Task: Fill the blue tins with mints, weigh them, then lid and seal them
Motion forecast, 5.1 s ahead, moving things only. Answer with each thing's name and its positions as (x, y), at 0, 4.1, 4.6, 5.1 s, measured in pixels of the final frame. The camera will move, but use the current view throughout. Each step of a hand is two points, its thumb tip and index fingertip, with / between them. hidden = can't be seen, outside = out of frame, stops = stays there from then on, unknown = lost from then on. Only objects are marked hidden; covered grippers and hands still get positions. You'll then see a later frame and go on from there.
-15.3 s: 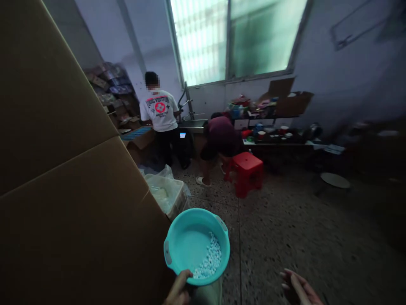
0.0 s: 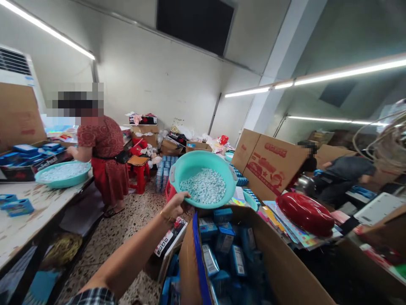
teal basin of pale blue mints: (203, 180) (213, 157) stops

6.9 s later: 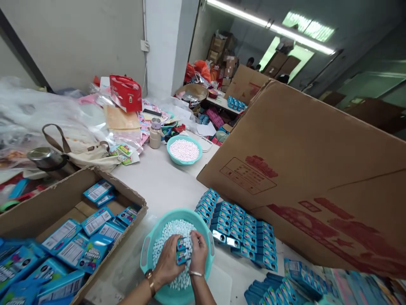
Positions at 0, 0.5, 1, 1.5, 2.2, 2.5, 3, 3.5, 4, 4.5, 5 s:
bunch of blue tins: (183, 251) (179, 249) (162, 243) (185, 246) (185, 240) (187, 239) (184, 247) (180, 248) (182, 243) (178, 250) (180, 252)
left hand: (181, 261)/(184, 238) (178, 261)/(183, 237) (173, 254)/(180, 243) (177, 253)/(184, 238) (184, 256)/(184, 234) (184, 256)/(187, 234) (181, 256)/(186, 235) (178, 262)/(175, 239) (182, 257)/(176, 234) (175, 262)/(176, 239) (177, 265)/(178, 241)
right hand: (194, 232)/(192, 231) (189, 235)/(186, 234) (196, 243)/(197, 244) (196, 234)/(191, 236) (199, 229)/(196, 231) (199, 230)/(195, 232) (192, 234)/(189, 235) (181, 235)/(184, 225) unknown

